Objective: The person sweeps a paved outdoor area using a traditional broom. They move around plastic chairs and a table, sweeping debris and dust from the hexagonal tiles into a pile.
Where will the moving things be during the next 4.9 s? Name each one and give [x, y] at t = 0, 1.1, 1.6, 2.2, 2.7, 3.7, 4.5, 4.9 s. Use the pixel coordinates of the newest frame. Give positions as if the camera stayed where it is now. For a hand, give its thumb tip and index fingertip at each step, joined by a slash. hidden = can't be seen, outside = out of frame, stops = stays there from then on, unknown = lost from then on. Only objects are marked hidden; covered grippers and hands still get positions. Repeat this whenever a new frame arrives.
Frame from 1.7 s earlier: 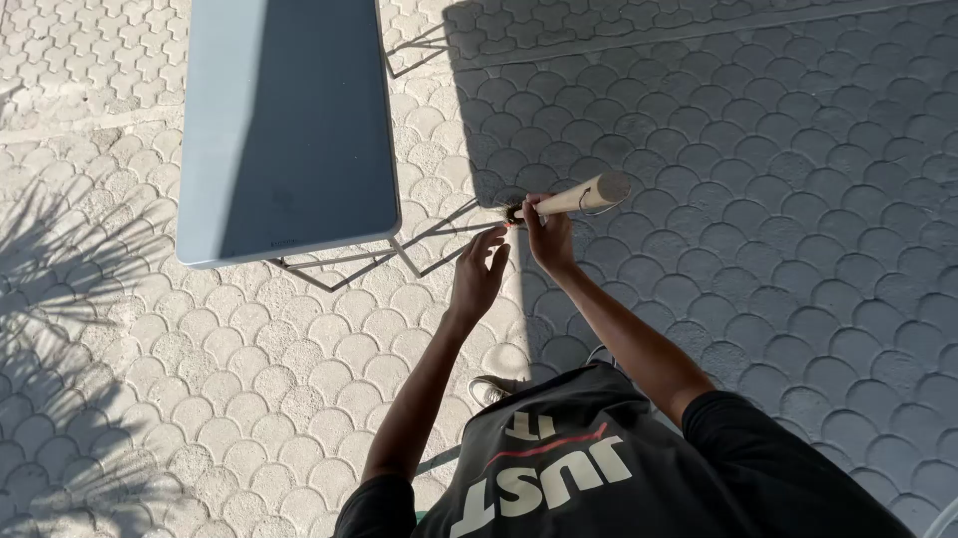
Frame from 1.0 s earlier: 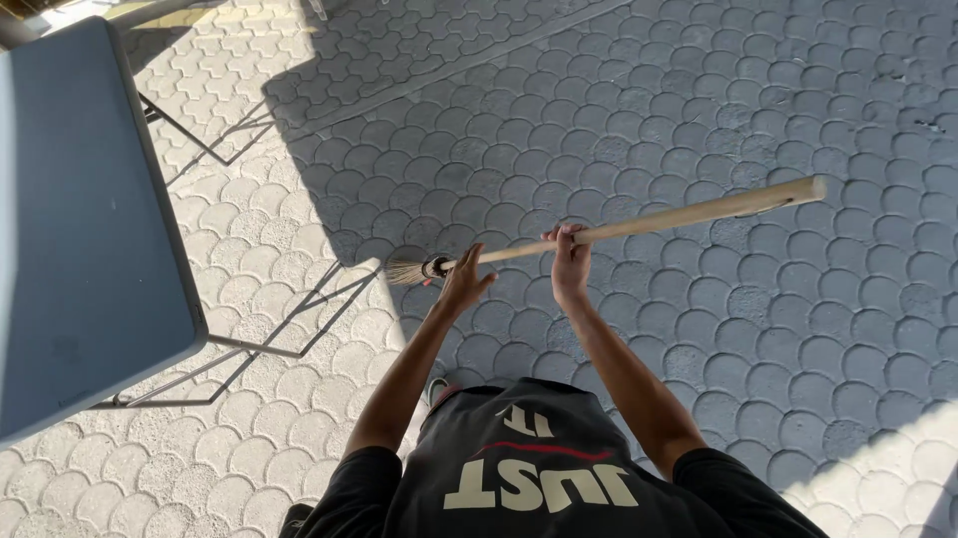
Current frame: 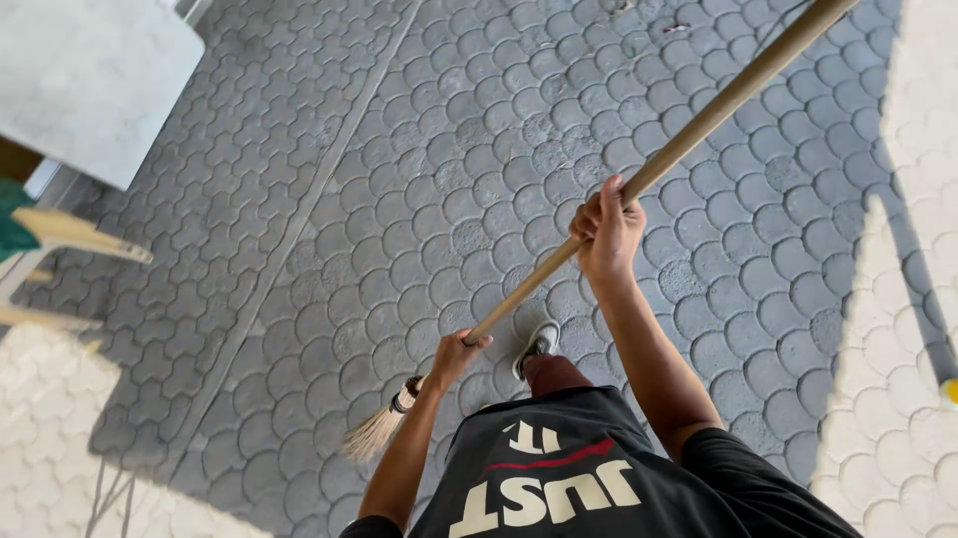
stick broom with long wooden handle: [546, 269] outside outside outside outside outside outside outside
left hand: [489, 339]/[477, 350] outside/[521, 9] outside outside outside outside outside outside
right hand: [619, 174]/[608, 209] outside outside outside outside outside outside outside

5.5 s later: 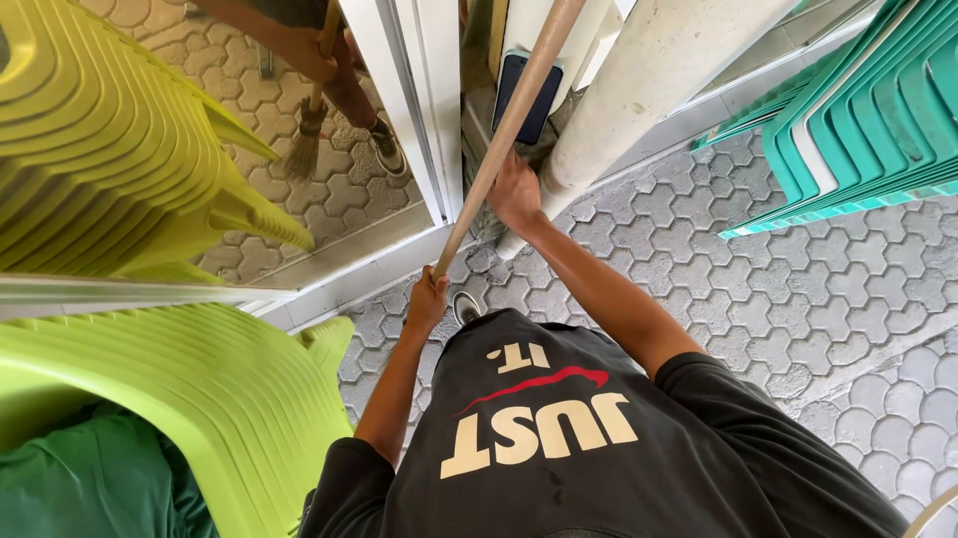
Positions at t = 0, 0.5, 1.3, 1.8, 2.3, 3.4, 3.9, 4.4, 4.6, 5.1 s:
stick broom with long wooden handle: [477, 194] [487, 242] [684, 402] [911, 472] outside outside outside outside outside outside
left hand: [445, 273]/[439, 279] [461, 314]/[452, 315] [599, 393]/[584, 379] [779, 433]/[748, 410] [909, 379]/[857, 376] outside outside outside outside outside
right hand: [488, 170]/[501, 139] [512, 246]/[486, 250] [790, 445]/[763, 420] outside outside outside outside outside outside outside

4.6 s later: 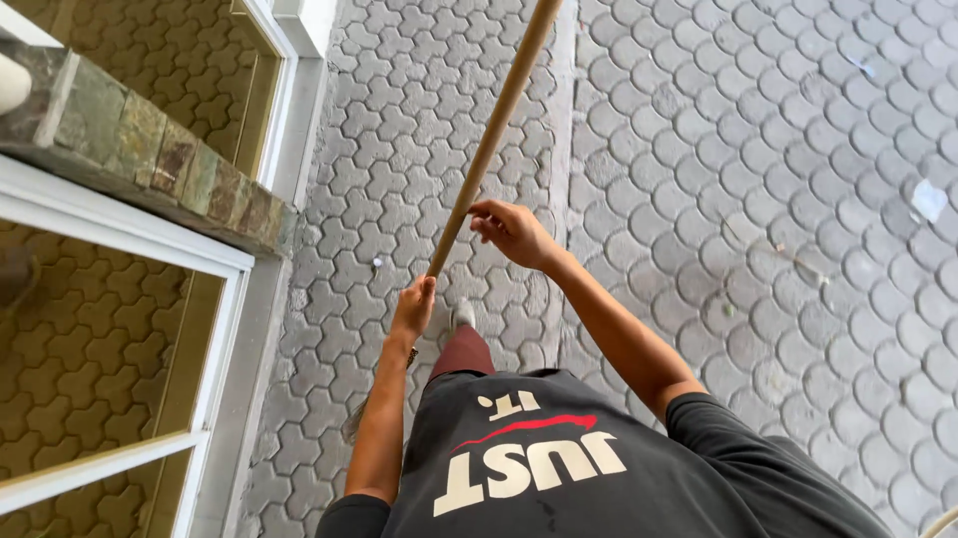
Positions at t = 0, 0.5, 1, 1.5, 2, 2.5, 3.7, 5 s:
stick broom with long wooden handle: [458, 214] [484, 25] outside outside outside outside outside outside
left hand: [431, 276]/[432, 301] [467, 61]/[464, 99] outside outside outside outside outside outside
right hand: [475, 222]/[470, 213] outside outside outside outside outside outside outside

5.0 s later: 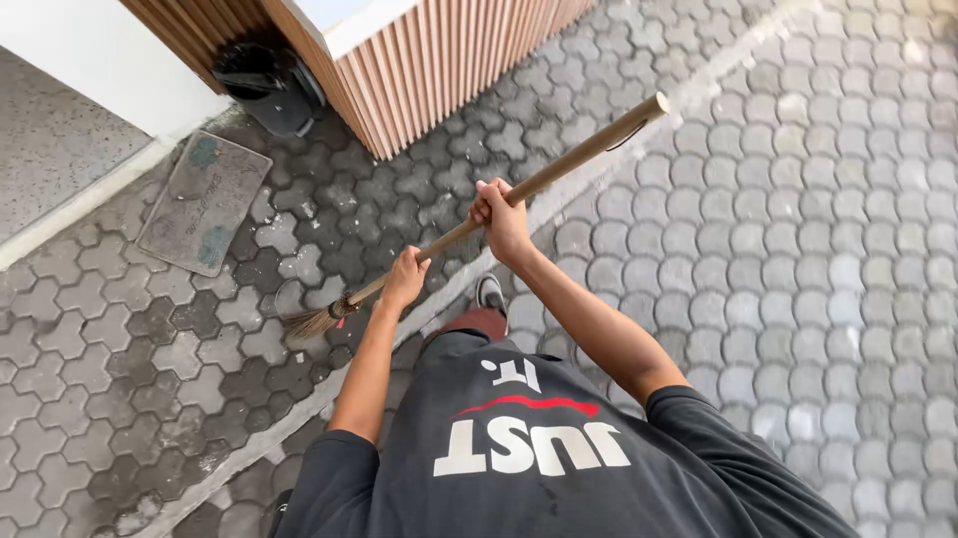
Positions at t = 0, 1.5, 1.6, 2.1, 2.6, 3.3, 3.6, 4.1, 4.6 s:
stick broom with long wooden handle: [464, 230] [629, 105] [631, 99] [605, 16] [522, 158] [464, 113] [442, 190] [377, 72] [310, 132]
left hand: [429, 260]/[420, 255] [606, 172]/[597, 184] [602, 185]/[592, 191] [535, 117]/[529, 111] [522, 240]/[515, 240] [448, 171]/[449, 175] [431, 253]/[442, 264] [374, 135]/[375, 136] [325, 203]/[322, 203]
right hand: [479, 183]/[491, 203] [644, 29]/[667, 33] [653, 24]/[677, 31] outside [506, 45]/[530, 63] outside/[492, 6] [424, 97]/[439, 102] outside outside

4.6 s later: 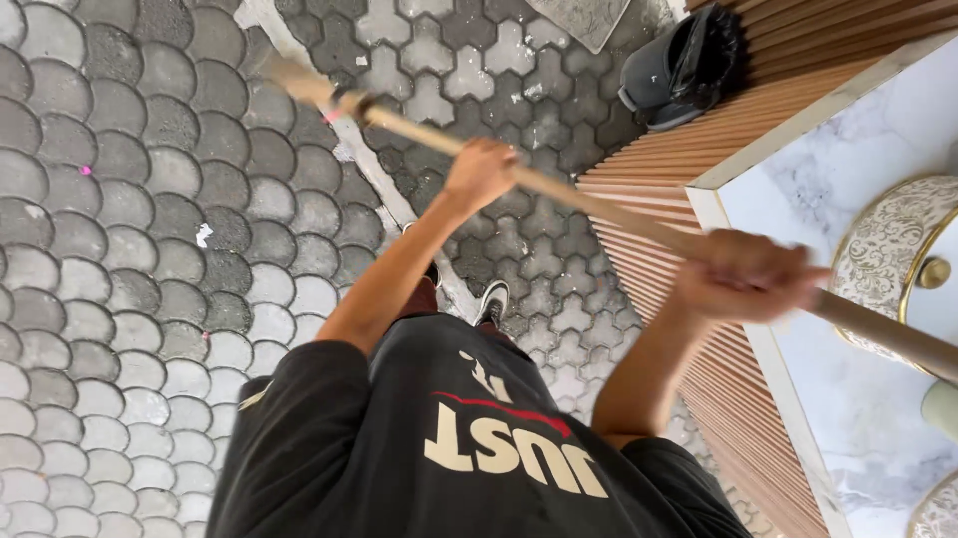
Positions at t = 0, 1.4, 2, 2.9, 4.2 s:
stick broom with long wooden handle: [584, 202] outside outside outside outside
left hand: [516, 167]/[518, 163] [353, 14]/[343, 20] outside outside outside
right hand: [793, 269]/[783, 251] outside outside outside outside

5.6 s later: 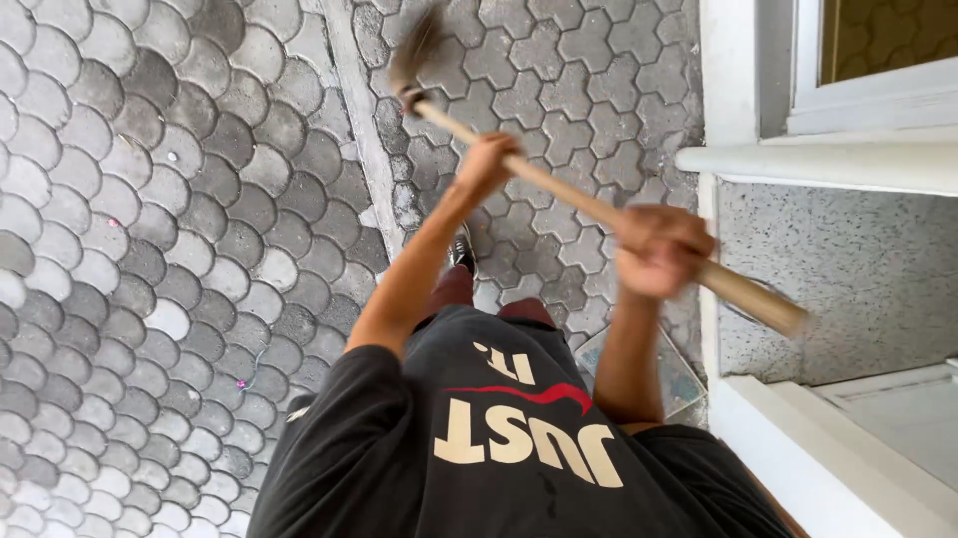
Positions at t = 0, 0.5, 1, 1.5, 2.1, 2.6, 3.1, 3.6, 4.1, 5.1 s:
stick broom with long wooden handle: [554, 185] [751, 218] [671, 149] [867, 115] outside outside outside outside outside outside
left hand: [514, 158]/[522, 155] [736, 160]/[723, 156] [590, 124]/[596, 123] [787, 76]/[794, 78] outside outside outside outside outside outside
right hand: [663, 240]/[665, 264] [928, 468]/[877, 444] [874, 246]/[851, 259] outside outside outside outside outside outside outside

